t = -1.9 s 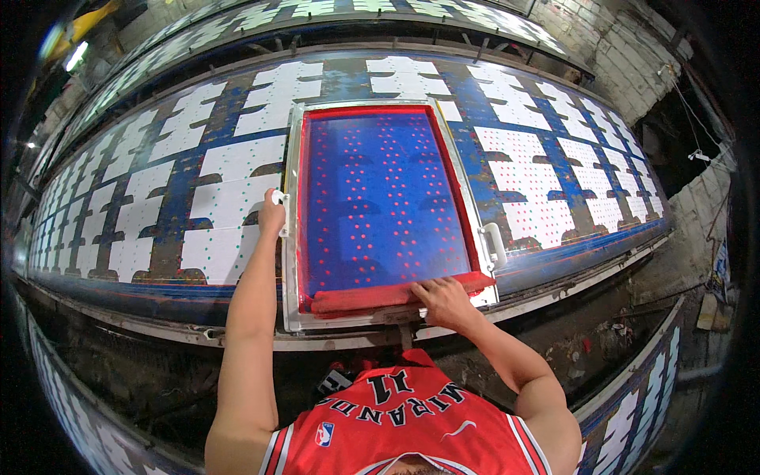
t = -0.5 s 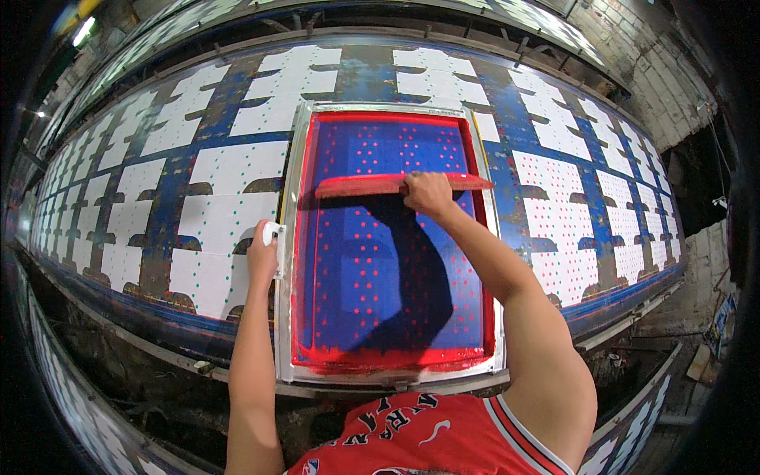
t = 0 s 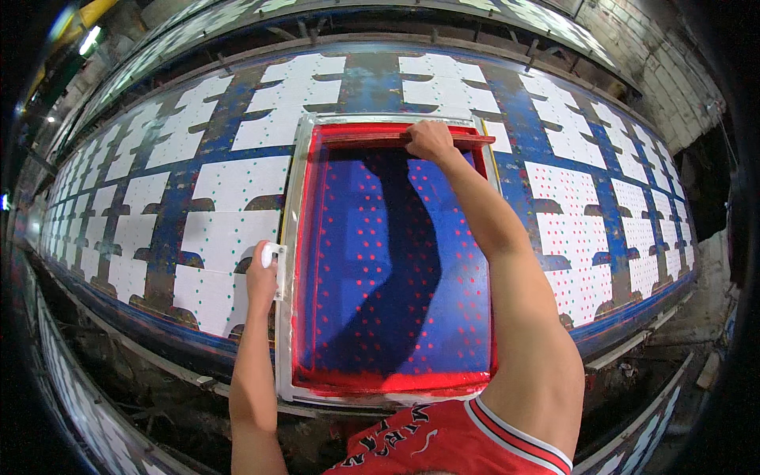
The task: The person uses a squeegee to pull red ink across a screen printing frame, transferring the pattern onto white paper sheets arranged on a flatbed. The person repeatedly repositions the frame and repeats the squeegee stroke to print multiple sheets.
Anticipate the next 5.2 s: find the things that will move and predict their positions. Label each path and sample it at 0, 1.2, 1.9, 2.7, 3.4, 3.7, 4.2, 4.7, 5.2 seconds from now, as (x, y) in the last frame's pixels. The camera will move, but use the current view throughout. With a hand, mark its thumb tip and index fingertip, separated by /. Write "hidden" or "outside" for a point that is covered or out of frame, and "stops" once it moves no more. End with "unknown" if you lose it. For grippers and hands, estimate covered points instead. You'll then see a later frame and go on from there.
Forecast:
screen printing frame with blue mesh: (394, 249) (398, 259) (402, 252) (382, 255) (195, 224) (188, 228) (200, 249) (213, 252) (218, 256)
red ink-stained squeegee: (406, 140) (410, 325) (399, 383) (394, 385) (204, 352) (196, 344) (211, 357) (223, 360) (226, 361)
left hand: (274, 263)/(267, 242) (275, 259)/(269, 235) (274, 253)/(271, 227) (254, 242)/(248, 216) (131, 210)/(127, 188) (133, 217)/(128, 200) (144, 238)/(139, 222) (153, 240)/(148, 225) (155, 243)/(150, 227)
right hand: (414, 145)/(415, 141) (417, 339)/(420, 332) (453, 394)/(453, 371) (530, 307)/(528, 305) (328, 317)/(345, 297) (288, 314)/(309, 296) (297, 325)/(316, 311) (313, 328)/(329, 318) (322, 326)/(334, 319)

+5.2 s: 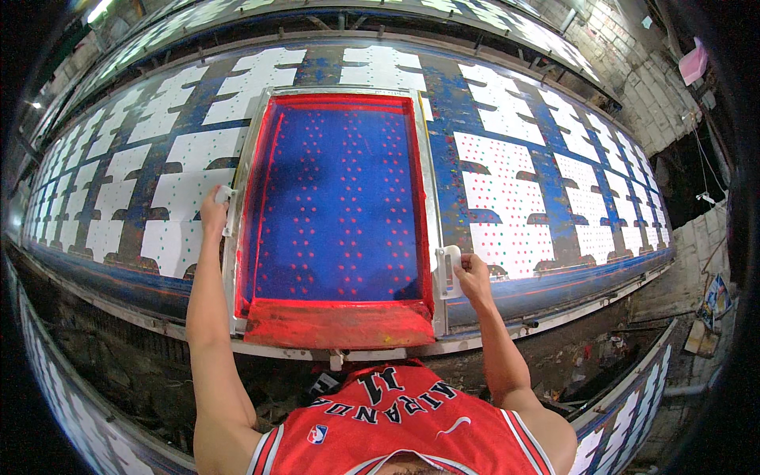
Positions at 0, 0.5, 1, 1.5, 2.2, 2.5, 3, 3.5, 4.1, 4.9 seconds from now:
red ink-stained squeegee: (340, 325) (339, 325) (343, 322) (342, 323) (341, 307) (346, 312) (350, 283) (350, 170) (348, 105) (348, 156)
left hand: (226, 203)/(218, 185) (224, 200)/(216, 183) (231, 201)/(224, 183) (235, 204)/(228, 188) (236, 199)/(234, 180) (236, 200)/(237, 181) (236, 202)/(236, 185) (233, 208)/(231, 189) stops
right hand: (455, 264)/(459, 258) (460, 265)/(462, 260) (462, 265)/(465, 257) (434, 279)/(444, 262) (347, 315)/(349, 307) (350, 326)/(352, 319) (351, 300)/(351, 284) (351, 176)/(354, 168) (352, 106)/(355, 102) (350, 154)/(353, 152)

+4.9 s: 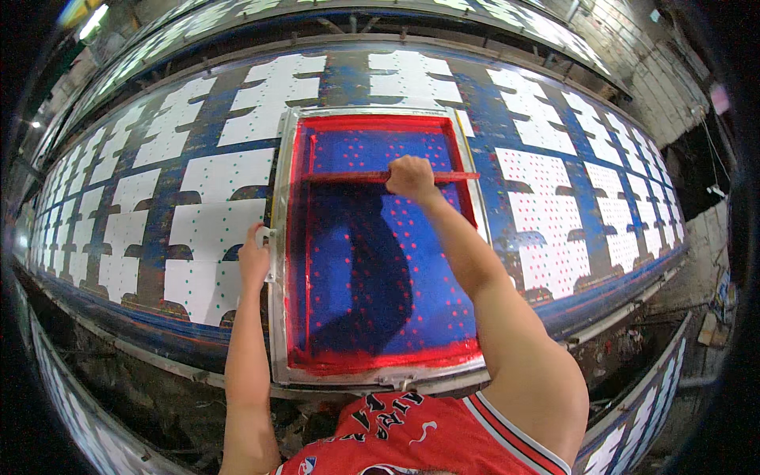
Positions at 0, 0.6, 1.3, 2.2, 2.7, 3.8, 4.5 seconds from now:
screen printing frame with blue mesh: (380, 237) (384, 238) (387, 247) (284, 230) (171, 213) (201, 241) (206, 242)
red ink-stained squeegee: (389, 178) (399, 346) (395, 357) (307, 369) (180, 338) (212, 348) (215, 349)
left hand: (265, 245)/(260, 224) (266, 239)/(265, 216) (262, 239)/(259, 216) (181, 225)/(182, 201) (115, 206)/(111, 188) (142, 237)/(137, 223) (145, 240)/(141, 225)
right hand: (395, 179)/(397, 175) (403, 362)/(406, 349) (505, 289)/(515, 281) (456, 281)/(456, 287) (282, 291)/(293, 280) (286, 311)/(311, 296) (291, 312)/(322, 298)

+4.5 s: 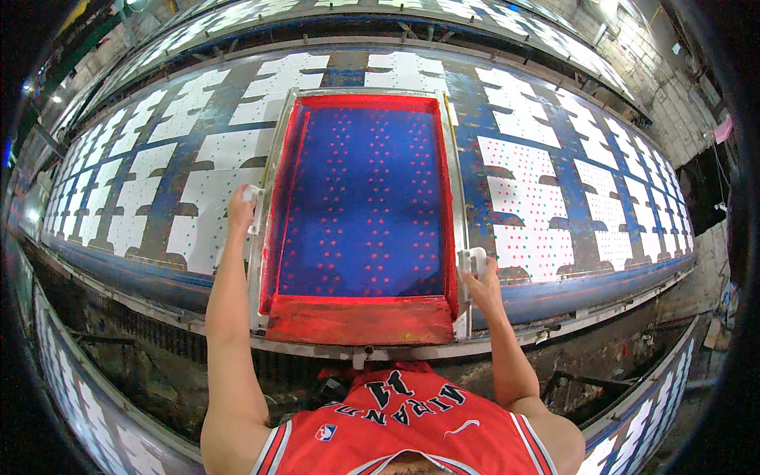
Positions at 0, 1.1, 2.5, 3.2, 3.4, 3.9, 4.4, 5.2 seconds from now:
red ink-stained squeegee: (360, 322) (360, 318) (370, 310) (373, 216) (372, 168) (371, 116) (371, 109) (368, 247)
right hand: (463, 271)/(486, 259) (393, 327)/(383, 299) (371, 320)/(376, 311) (380, 225)/(381, 216) (379, 177)/(381, 170) (380, 121)/(382, 118) (375, 115)/(384, 110) (367, 252)/(374, 246)

